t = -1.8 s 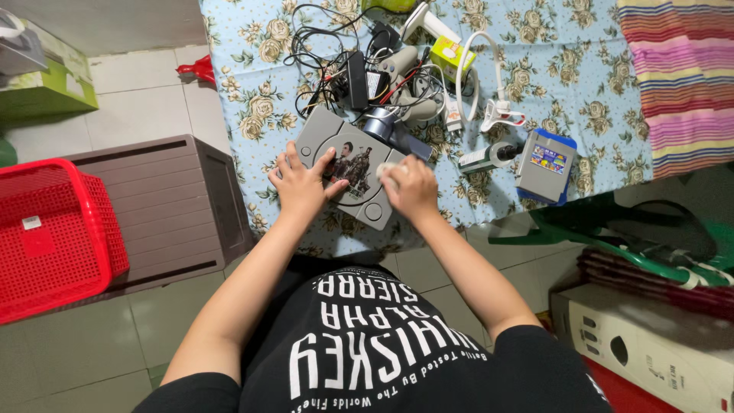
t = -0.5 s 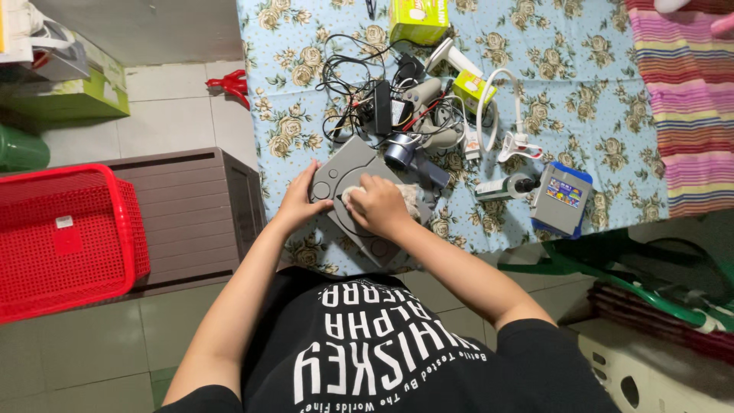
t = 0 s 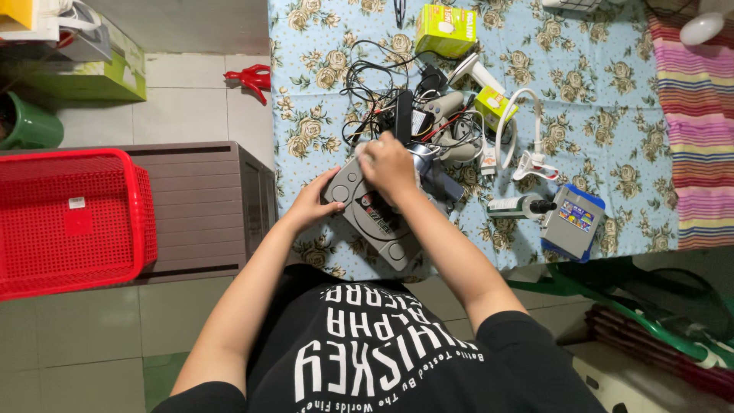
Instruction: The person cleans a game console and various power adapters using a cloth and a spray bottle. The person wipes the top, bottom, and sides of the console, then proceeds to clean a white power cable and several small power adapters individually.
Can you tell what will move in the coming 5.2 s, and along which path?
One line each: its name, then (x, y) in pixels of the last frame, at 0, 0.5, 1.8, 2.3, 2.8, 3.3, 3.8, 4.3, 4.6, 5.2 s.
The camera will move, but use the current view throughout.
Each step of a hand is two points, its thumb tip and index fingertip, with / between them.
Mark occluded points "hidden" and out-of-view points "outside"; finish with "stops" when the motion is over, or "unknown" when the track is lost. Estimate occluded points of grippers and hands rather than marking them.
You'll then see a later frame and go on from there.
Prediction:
gray game console: (375, 211) (378, 210) (364, 199) (377, 212) (387, 216) (384, 211) (380, 208) (372, 239) (396, 219) (393, 220)
off-white cloth: (364, 153) (371, 162) (433, 207) (420, 244) (418, 208) (387, 226) (400, 234) (414, 191) (361, 210) (368, 197)
left hand: (342, 207)/(337, 167) (343, 203)/(339, 167) (360, 228)/(313, 192) (339, 196)/(337, 172) (352, 205)/(352, 168) (346, 200)/(340, 162) (340, 196)/(331, 154) (367, 229)/(373, 188) (363, 194)/(371, 173) (362, 190)/(367, 176)
right hand: (360, 157)/(366, 154) (366, 174)/(371, 167) (444, 181)/(441, 176) (441, 223)/(455, 229) (410, 208)/(430, 203) (394, 242)/(388, 219) (405, 249)/(397, 230) (412, 193)/(429, 182) (359, 209)/(371, 195) (353, 199)/(372, 187)

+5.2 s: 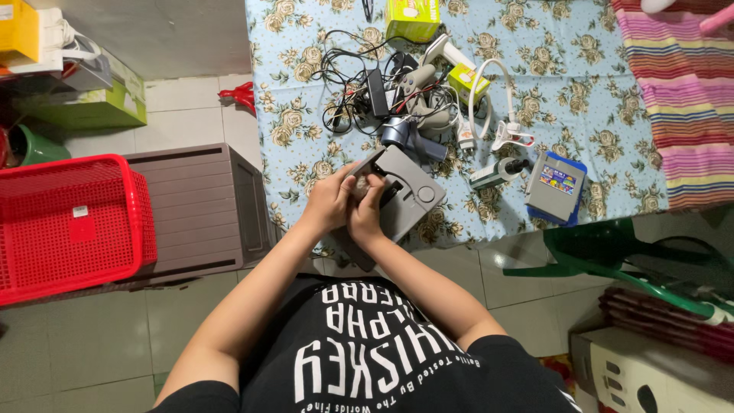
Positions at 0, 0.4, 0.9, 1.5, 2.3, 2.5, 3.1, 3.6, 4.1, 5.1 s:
gray game console: (387, 204) (375, 201) (368, 201) (369, 203) (382, 207) (378, 205) (366, 205) (369, 200) (363, 196) (373, 196)
off-white cloth: (361, 187) (357, 206) (382, 192) (380, 214) (464, 190) (438, 187) (383, 203) (363, 207) (360, 185) (393, 164)
left hand: (353, 177)/(358, 164) (355, 184)/(358, 166) (350, 178)/(355, 160) (349, 183)/(351, 164) (353, 237)/(365, 208) (372, 236)/(375, 217) (359, 220)/(352, 186) (361, 224)/(348, 182) (358, 219)/(344, 178) (363, 195)/(333, 166)
right hand: (347, 190)/(365, 177) (360, 179)/(379, 164) (382, 204)/(387, 179) (391, 227)/(388, 215) (470, 180)/(485, 157) (444, 177)/(451, 156) (380, 213)/(383, 203) (361, 216)/(360, 205) (359, 200)/(356, 191) (387, 170)/(390, 161)

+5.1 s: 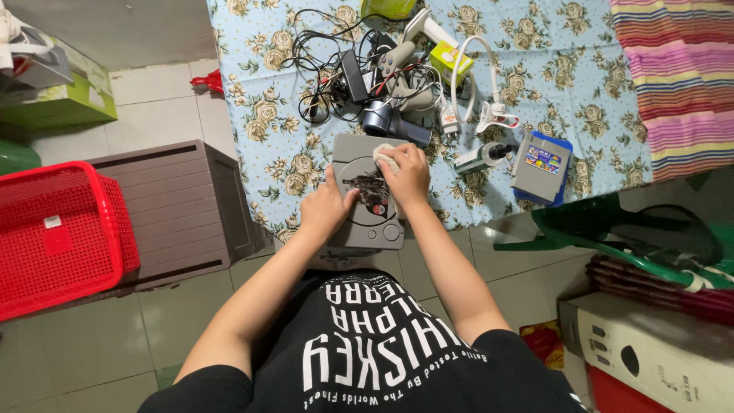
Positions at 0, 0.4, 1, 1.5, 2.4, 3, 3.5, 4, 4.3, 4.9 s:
gray game console: (368, 190) (362, 194) (361, 190) (360, 190) (356, 185) (375, 171) (381, 181) (379, 190) (378, 185) (388, 182)
off-white cloth: (387, 157) (378, 210) (382, 220) (372, 172) (400, 207) (436, 201) (417, 169) (405, 178) (396, 184) (383, 171)
left hand: (358, 190)/(325, 162) (357, 195)/(341, 159) (357, 198)/(353, 164) (356, 198)/(352, 165) (353, 196)/(321, 163) (353, 203)/(329, 165) (350, 203)/(336, 157) (353, 205)/(350, 167) stops
right hand: (381, 164)/(384, 155) (372, 215)/(377, 208) (379, 227)/(381, 217) (367, 183)/(372, 174) (396, 189)/(406, 181) (434, 198)/(445, 178) (394, 192)/(418, 159) (397, 207)/(397, 166) (393, 198)/(387, 183) (383, 191)/(377, 174)

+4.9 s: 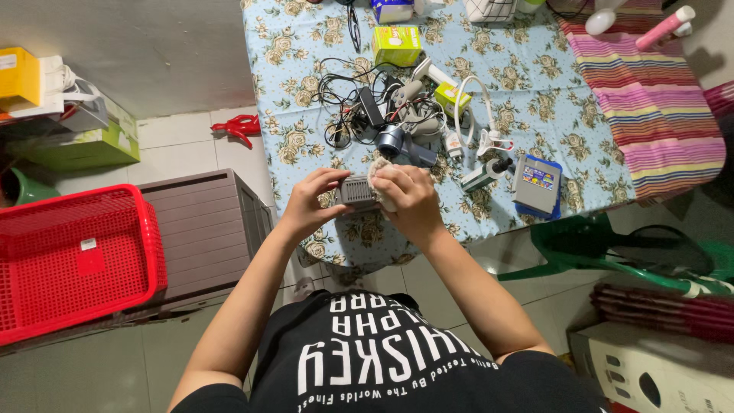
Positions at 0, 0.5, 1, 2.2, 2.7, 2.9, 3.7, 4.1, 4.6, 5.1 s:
gray game console: (385, 192) (383, 190) (377, 191) (375, 186) (355, 196) (342, 208) (355, 189) (351, 198) (354, 189) (349, 191)
off-white cloth: (381, 181) (354, 189) (358, 189) (407, 208) (390, 192) (375, 208) (408, 184) (418, 174) (382, 182) (405, 189)
left hand: (351, 209)/(351, 173) (345, 208)/(345, 174) (340, 207)/(340, 172) (387, 209)/(370, 177) (367, 214)/(349, 182) (358, 222)/(335, 193) (328, 219)/(306, 191) (318, 225)/(301, 202) (348, 212)/(335, 171) (369, 210)/(351, 182)
right hand: (381, 201)/(377, 182) (351, 204)/(346, 179) (348, 213)/(352, 173) (425, 182)/(407, 177) (400, 166)/(385, 170) (374, 181)/(364, 183) (421, 149)/(403, 150) (405, 165)/(410, 152) (381, 190)/(377, 185) (415, 163)/(402, 163)

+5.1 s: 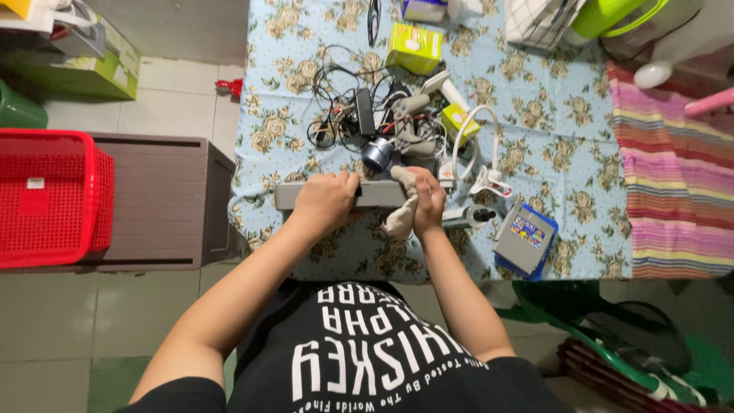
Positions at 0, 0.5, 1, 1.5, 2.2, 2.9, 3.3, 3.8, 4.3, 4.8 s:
gray game console: (342, 196) (344, 197) (331, 201) (343, 194) (338, 187) (341, 191) (345, 187) (355, 181) (362, 186) (354, 186)
off-white cloth: (403, 204) (403, 204) (395, 207) (395, 182) (365, 176) (362, 194) (353, 194) (339, 186) (332, 182) (405, 192)
left hand: (359, 219)/(346, 187) (360, 216)/(346, 186) (349, 218)/(338, 183) (328, 215)/(309, 181) (309, 198)/(309, 162) (314, 207)/(306, 165) (316, 206)/(309, 163) (308, 201)/(310, 150) (310, 201)/(314, 157) (347, 211)/(330, 158)
right hand: (418, 179)/(405, 175) (423, 181)/(409, 174) (405, 179)/(394, 178) (379, 205)/(385, 161) (359, 203)/(357, 164) (351, 210)/(348, 183) (338, 203)/(336, 199) (330, 195)/(319, 183) (317, 198)/(311, 178) (440, 178)/(414, 154)

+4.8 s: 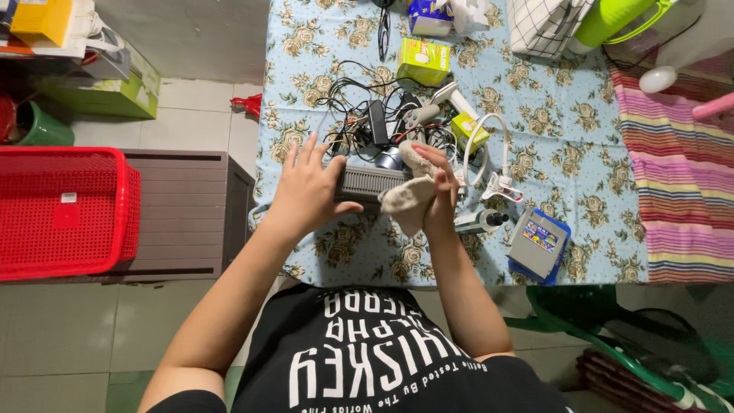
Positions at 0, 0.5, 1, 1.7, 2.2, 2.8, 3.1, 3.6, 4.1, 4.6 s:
gray game console: (361, 185) (365, 185) (364, 186) (336, 196) (332, 202) (334, 204) (337, 208) (344, 202) (352, 211) (360, 213)
off-white cloth: (411, 190) (390, 221) (389, 222) (372, 193) (396, 205) (394, 223) (402, 208) (409, 219) (410, 220) (430, 227)
small spray bottle with black nozzle: (479, 221) (479, 221) (479, 221) (479, 221) (479, 221) (479, 221) (479, 221) (479, 221) (479, 221) (509, 222)
left hand: (355, 210)/(339, 158) (368, 208)/(354, 168) (372, 207)/(355, 170) (321, 215)/(302, 185) (304, 223)/(286, 192) (292, 228)/(280, 193) (292, 235)/(288, 200) (301, 222)/(296, 201) (323, 236)/(315, 194) (402, 245)/(407, 206)
right hand: (444, 176)/(420, 155) (396, 185)/(388, 180) (393, 186)/(386, 180) (366, 179)/(367, 173) (389, 183)/(393, 179) (398, 184)/(384, 183) (410, 182)/(399, 184) (412, 194)/(409, 191) (404, 222)/(419, 204) (476, 216)/(517, 203)

